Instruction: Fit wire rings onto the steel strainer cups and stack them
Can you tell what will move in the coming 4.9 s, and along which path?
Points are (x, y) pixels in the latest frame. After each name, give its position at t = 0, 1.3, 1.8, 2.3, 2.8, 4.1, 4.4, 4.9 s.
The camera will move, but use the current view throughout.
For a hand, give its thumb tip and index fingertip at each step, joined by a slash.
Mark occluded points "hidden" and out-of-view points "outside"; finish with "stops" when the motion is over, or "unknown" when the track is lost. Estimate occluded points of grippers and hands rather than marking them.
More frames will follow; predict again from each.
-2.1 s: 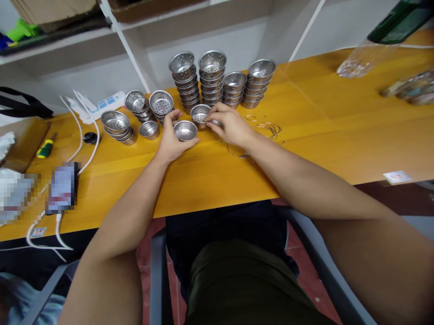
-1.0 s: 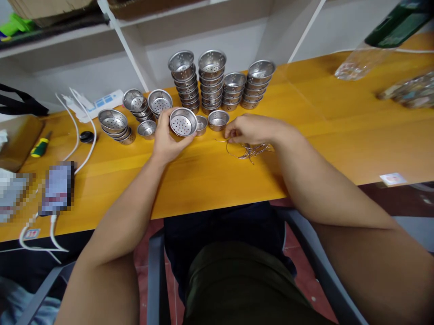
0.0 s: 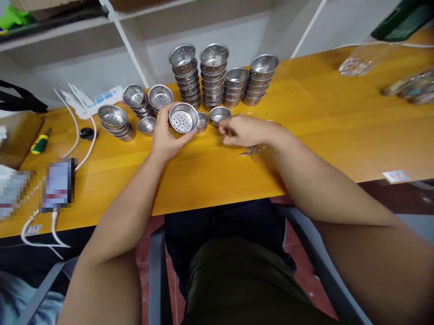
perforated steel strainer cup: (183, 118) (202, 131) (202, 129) (203, 129) (202, 130) (196, 132) (196, 129) (194, 127)
thin wire ring: (220, 136) (212, 118) (211, 117) (210, 118) (206, 121) (201, 133) (198, 129) hidden
left hand: (196, 136)/(179, 105) (209, 149)/(201, 118) (208, 148)/(202, 117) (213, 152)/(203, 114) (212, 146)/(203, 116) (207, 148)/(202, 119) (205, 145)/(200, 116) (205, 147)/(196, 112)
right hand: (225, 140)/(222, 140) (201, 121)/(207, 124) (198, 122)/(208, 122) (196, 122)/(206, 120) (196, 124)/(203, 122) (201, 144)/(205, 136) (200, 135)/(201, 125) (197, 148)/(194, 135)

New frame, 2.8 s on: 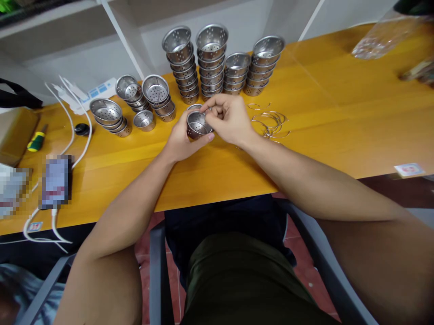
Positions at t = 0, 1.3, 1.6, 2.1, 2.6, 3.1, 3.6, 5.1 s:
perforated steel strainer cup: (199, 124) (194, 125) (193, 122) (191, 121) (138, 103) (141, 114) stops
perforated steel strainer cup: (195, 109) (195, 109) (195, 109) (195, 109) (195, 109) (195, 109) (195, 109) (193, 118)
thin wire ring: (203, 114) (199, 126) (196, 122) hidden hidden hidden hidden hidden
left hand: (211, 141)/(201, 109) (205, 143)/(200, 112) (204, 140)/(198, 108) (202, 141)/(193, 104) (156, 110)/(128, 87) (157, 119)/(138, 111) (157, 123)/(141, 107) (195, 137)/(196, 118)
right hand: (193, 118)/(201, 115) (197, 139)/(202, 130) (197, 129)/(198, 119) (195, 143)/(191, 129) (201, 116)/(200, 97) (201, 114)/(199, 104) (199, 122)/(196, 116) (224, 110)/(218, 107)

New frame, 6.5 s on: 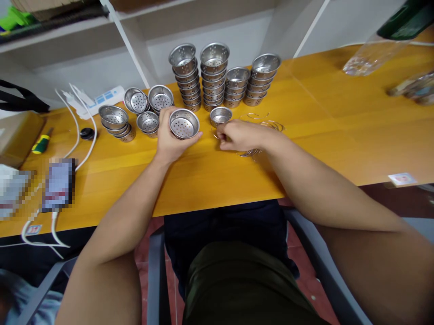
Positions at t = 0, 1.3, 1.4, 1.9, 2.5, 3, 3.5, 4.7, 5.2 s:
perforated steel strainer cup: (184, 125) (196, 132) (197, 131) (199, 134) (200, 134) (192, 133) (197, 135) (198, 137) (195, 134)
thin wire ring: (217, 136) (213, 118) (214, 114) (211, 120) (206, 125) (202, 130) (205, 137) (205, 140) (201, 136)
left hand: (201, 133)/(184, 107) (206, 146)/(193, 120) (207, 146)/(193, 120) (211, 149)/(197, 124) (216, 152)/(199, 124) (203, 139)/(195, 127) (208, 148)/(200, 128) (209, 153)/(202, 129) (209, 149)/(197, 125)
right hand: (223, 146)/(224, 145) (204, 119)/(207, 121) (205, 116)/(207, 118) (198, 124)/(206, 126) (201, 130)/(200, 127) (202, 142)/(203, 136) (204, 146)/(207, 143) (203, 150)/(209, 144) (202, 144)/(202, 135)

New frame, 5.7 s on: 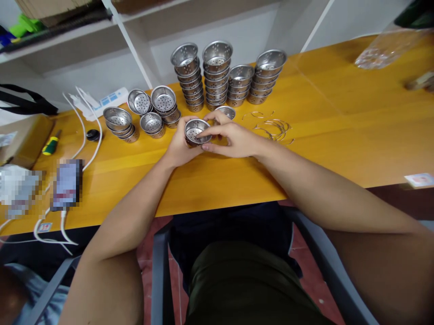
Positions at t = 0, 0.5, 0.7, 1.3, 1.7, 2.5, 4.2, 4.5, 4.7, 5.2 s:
perforated steel strainer cup: (197, 132) (140, 106) (145, 114) (146, 118) stops
thin wire ring: hidden hidden hidden hidden hidden hidden hidden hidden (237, 135) (238, 125)
left hand: (209, 149)/(196, 120) (160, 109)/(133, 94) (158, 118)/(136, 102) (155, 132)/(139, 107) (158, 131)/(144, 107) (160, 133)/(152, 115) (202, 145)/(205, 141) (202, 145)/(204, 140) (202, 143)/(205, 135) (222, 131)/(213, 106)
right hand: (201, 151)/(195, 141) (204, 133)/(202, 119) (204, 134)/(203, 121) (205, 132)/(204, 123) (205, 133)/(203, 124) (205, 134)/(202, 126) (247, 146)/(257, 138) (242, 140)/(246, 139) (232, 133)/(236, 129) (230, 122)/(236, 122)

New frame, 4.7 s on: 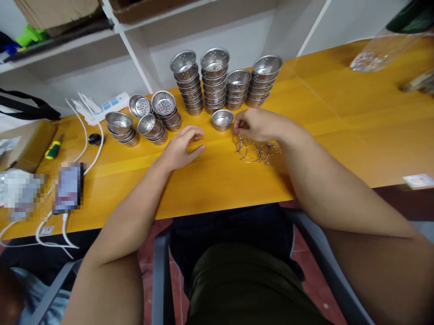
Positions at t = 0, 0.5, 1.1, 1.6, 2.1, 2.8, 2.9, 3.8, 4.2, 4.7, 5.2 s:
perforated steel strainer cup: (222, 120) (223, 119) (204, 128) (199, 121) (203, 130) (211, 135) (211, 135) (204, 135) (204, 135) (203, 132) (200, 131)
thin wire ring: (236, 137) (236, 128) (235, 126) (237, 116) (220, 120) (213, 126) (213, 126) (213, 135) (213, 135) hidden hidden
left hand: (201, 146)/(204, 138) (221, 134)/(212, 109) (217, 137)/(202, 116) (214, 134)/(196, 108) (215, 142)/(197, 120) (223, 151)/(207, 126) (224, 151)/(207, 126) (217, 147)/(205, 129) (218, 149)/(205, 126) (216, 144)/(200, 123) (211, 144)/(197, 120)
right hand: (231, 136)/(235, 132) (229, 125)/(235, 125) (227, 124)/(234, 124) (227, 115)/(232, 116) (216, 119)/(217, 119) (210, 127)/(213, 128) (209, 128)/(212, 128) (214, 146)/(216, 136) (211, 145)/(216, 136) (211, 136)/(210, 124) (203, 144)/(198, 138)

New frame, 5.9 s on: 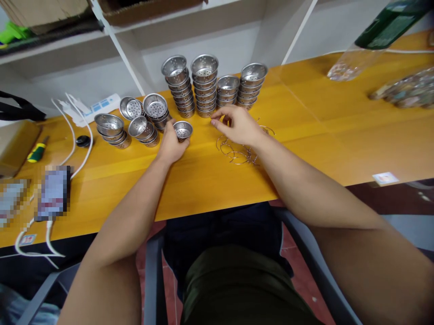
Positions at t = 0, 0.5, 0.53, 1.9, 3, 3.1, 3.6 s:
short stack of steel strainer cups: (204, 72) (204, 72) (203, 72) (201, 71) (205, 68) (206, 68) (201, 44)
left hand: (186, 141)/(176, 120) (191, 139)/(186, 118) (191, 139)/(186, 119) (190, 140)/(185, 123) (190, 139)/(185, 123) (190, 139)/(185, 124) (194, 136)/(181, 109)
right hand: (205, 123)/(208, 122) (202, 91)/(208, 41) (202, 92)/(205, 46) (199, 94)/(200, 63) (203, 93)/(204, 59) (204, 94)/(204, 58) (193, 78)/(198, 33)

